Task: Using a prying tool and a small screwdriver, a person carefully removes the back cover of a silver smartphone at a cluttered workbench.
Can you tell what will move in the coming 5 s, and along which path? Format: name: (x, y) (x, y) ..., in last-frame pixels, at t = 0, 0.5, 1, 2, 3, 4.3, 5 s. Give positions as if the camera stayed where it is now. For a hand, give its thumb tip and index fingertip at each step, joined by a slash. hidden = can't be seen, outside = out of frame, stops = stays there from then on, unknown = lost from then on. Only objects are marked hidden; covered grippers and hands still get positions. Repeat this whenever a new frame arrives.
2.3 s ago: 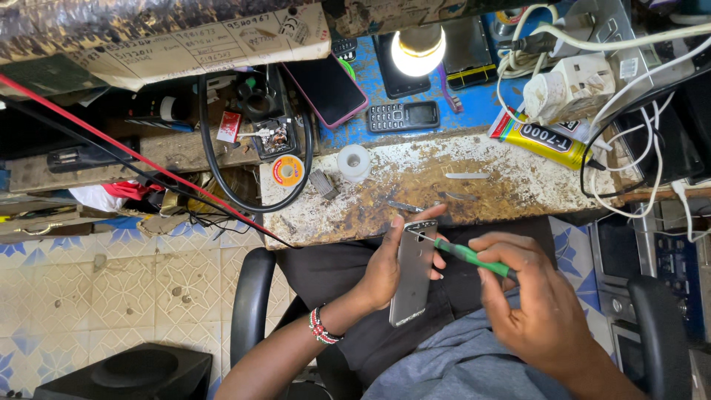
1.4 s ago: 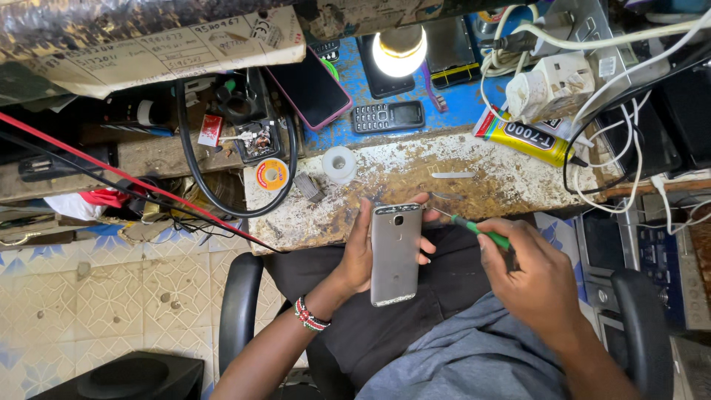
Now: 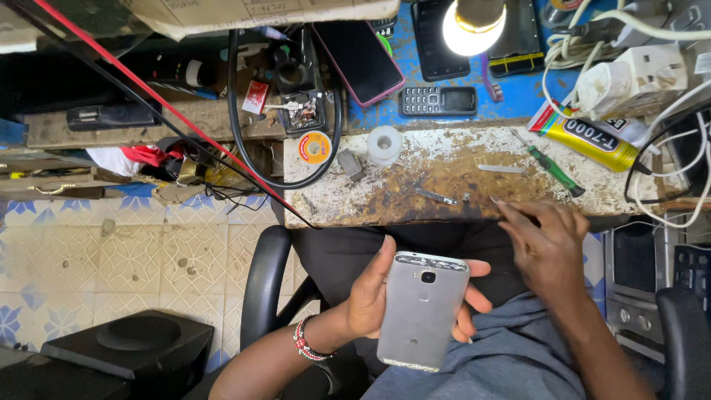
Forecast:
silver smartphone: (422, 311) (422, 326) (405, 263) (408, 304) (382, 235) (394, 232) (385, 223)
silver phone back cover: (422, 313) (422, 328) (417, 321) (408, 306) hidden hidden hidden
small metal prying blade: hidden hidden hidden hidden hidden (441, 270) (442, 243)
left hand: (389, 243)/(489, 275) (389, 259)/(493, 295) (356, 216)/(372, 223) (391, 363)/(459, 335) (390, 232)/(389, 220) (425, 251)/(395, 239) (432, 228)/(386, 227)
right hand: (502, 230)/(499, 208) (515, 225)/(505, 212) (469, 335)/(457, 309) (438, 372)/(409, 351) (477, 312)/(442, 300) (456, 294)/(456, 280) (451, 263)/(449, 259)

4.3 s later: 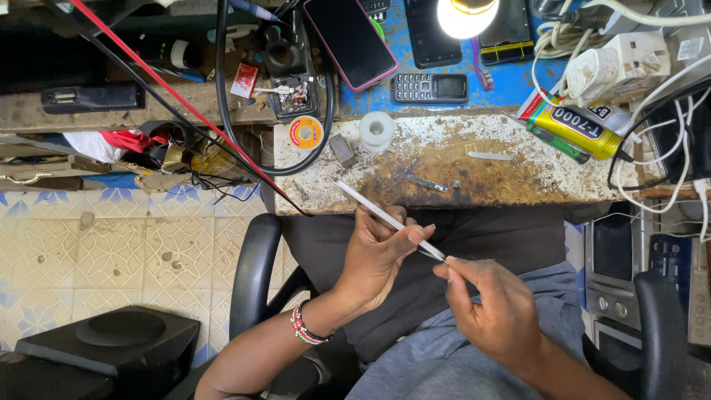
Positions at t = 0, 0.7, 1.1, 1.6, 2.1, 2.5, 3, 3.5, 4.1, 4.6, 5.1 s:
silver smartphone: (390, 220) (380, 211) (382, 206) (393, 211) (404, 216) (405, 218) (396, 230) (390, 252) (390, 247) (386, 238) (408, 253)
small metal prying blade: (437, 257) (436, 232) (443, 244) (459, 231) (458, 231) (456, 230) (497, 244) hidden hidden hidden hidden
left hand: (421, 238)/(390, 227) (426, 216)/(380, 216) (414, 220)/(379, 212) (430, 231)/(392, 216) (428, 242)/(404, 189) (436, 251)/(411, 193) (416, 244)/(414, 224) (401, 273)/(401, 248) (406, 265)/(406, 242) (417, 252)/(413, 235) (399, 241)/(422, 240)
right hand: (452, 280)/(452, 266) (445, 251)/(443, 247) (453, 262)/(449, 253) (448, 258)/(436, 241) (450, 257)/(441, 249) (449, 259)/(438, 247) (496, 274)/(487, 228) (454, 303)/(450, 288) (448, 289)/(447, 273) (448, 269)/(442, 265) (469, 279)/(460, 255)

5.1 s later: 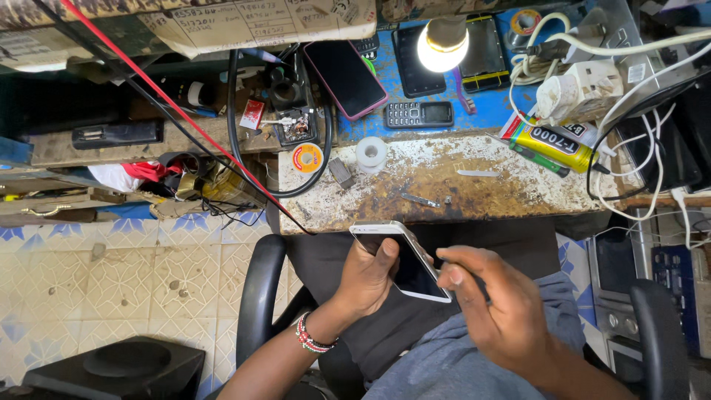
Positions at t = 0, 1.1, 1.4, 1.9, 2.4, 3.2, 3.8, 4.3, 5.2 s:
silver smartphone: (403, 262) (402, 266) (400, 261) (408, 272) (383, 247) (400, 234) (396, 241) (384, 236) (377, 234)
silver phone back cover: hidden hidden hidden hidden hidden hidden (412, 230) (424, 225) (506, 188)
left hand: (393, 250)/(416, 250) (402, 254)/(415, 249) (421, 257)/(419, 258) (414, 267)/(420, 251) (387, 228)/(365, 195) (422, 267)/(396, 223) (417, 270)/(399, 212) (395, 260)/(419, 231) (337, 208)/(415, 199)
right hand: (457, 281)/(449, 260) (435, 272)/(437, 255) (428, 260)/(431, 249) (448, 269)/(442, 261) (410, 312)/(397, 278) (445, 299)/(426, 270) (458, 287)/(440, 272) (450, 280)/(443, 265) (524, 241)/(512, 242)

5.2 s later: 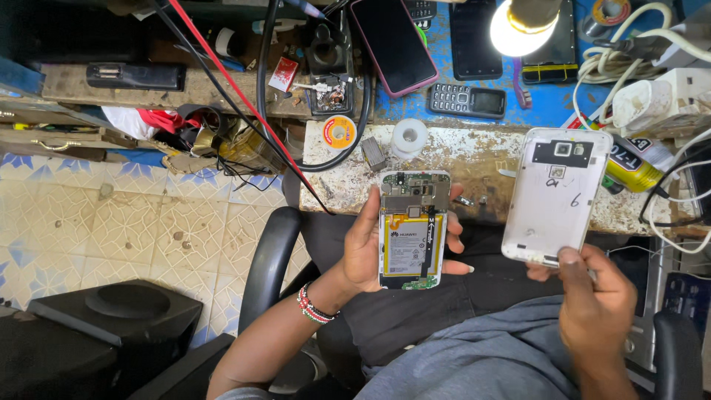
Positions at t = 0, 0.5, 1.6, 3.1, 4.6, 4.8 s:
silver smartphone: (412, 230) (418, 239) (438, 261) (457, 285) (440, 253) (440, 253)
silver phone back cover: (554, 197) (536, 197) stops
left hand: (374, 195)/(460, 197) (381, 200)/(468, 210) (406, 219)/(488, 237) (443, 258)/(486, 278) (408, 215)/(479, 233) (408, 214)/(478, 233)
right hand: (568, 259)/(551, 257) (564, 239)/(548, 245) (547, 266)/(530, 245) (484, 265)/(479, 243) (591, 202)/(591, 191) (590, 202)/(590, 191)

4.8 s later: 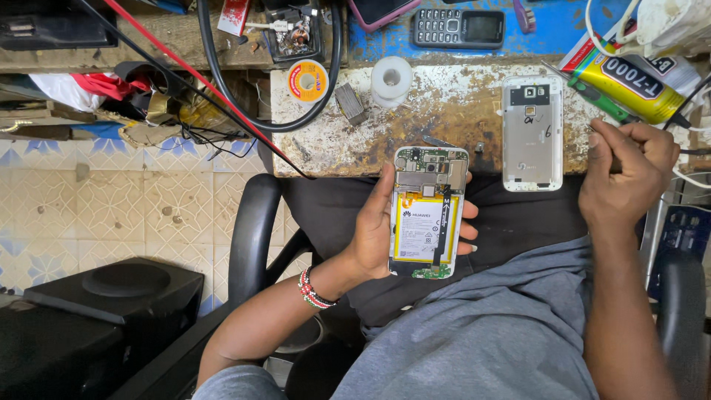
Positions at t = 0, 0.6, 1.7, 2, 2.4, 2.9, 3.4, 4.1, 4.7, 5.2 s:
silver smartphone: (428, 212) (433, 219) (436, 223) (437, 224) (442, 231) (442, 233) (441, 234) (442, 232) (441, 234) (448, 239)
left hand: (390, 172)/(471, 186) (393, 184)/(476, 202) (397, 184)/(481, 209) (399, 183)/(482, 204) (405, 186)/(486, 223) (404, 186)/(488, 223) (403, 186)/(488, 227) (406, 188)/(487, 229) (417, 197)/(471, 208) (422, 204)/(471, 205)
right hand: (597, 139)/(598, 126) (594, 138)/(600, 129) (627, 139)/(627, 130) (564, 204)/(566, 197) (506, 232)/(502, 217) (494, 240)/(494, 220) (493, 241)/(494, 219) (487, 241)/(493, 219) (451, 234)/(464, 210) (460, 228)/(459, 216)

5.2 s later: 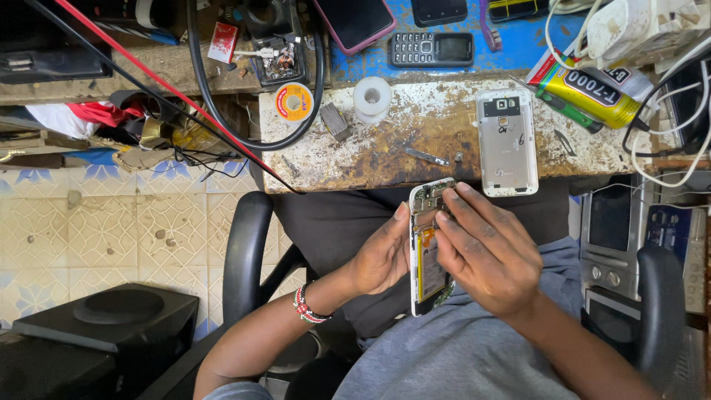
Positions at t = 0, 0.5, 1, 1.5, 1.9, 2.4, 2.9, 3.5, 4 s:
left hand: (406, 215)/(453, 213) (403, 212)/(453, 233) (412, 223)/(454, 215) (417, 222)/(454, 220) (401, 212)/(449, 242) (403, 216)/(458, 240) (405, 217)/(461, 256) (405, 220)/(461, 247) (406, 216)/(462, 245)
right hand: (440, 234)/(438, 223) (442, 239)/(442, 237) (444, 237)/(440, 236) (446, 233)/(445, 234) (445, 247)/(461, 223) (448, 252)/(464, 214) (450, 250)/(467, 213) (439, 257)/(465, 212) (436, 245)/(457, 209)

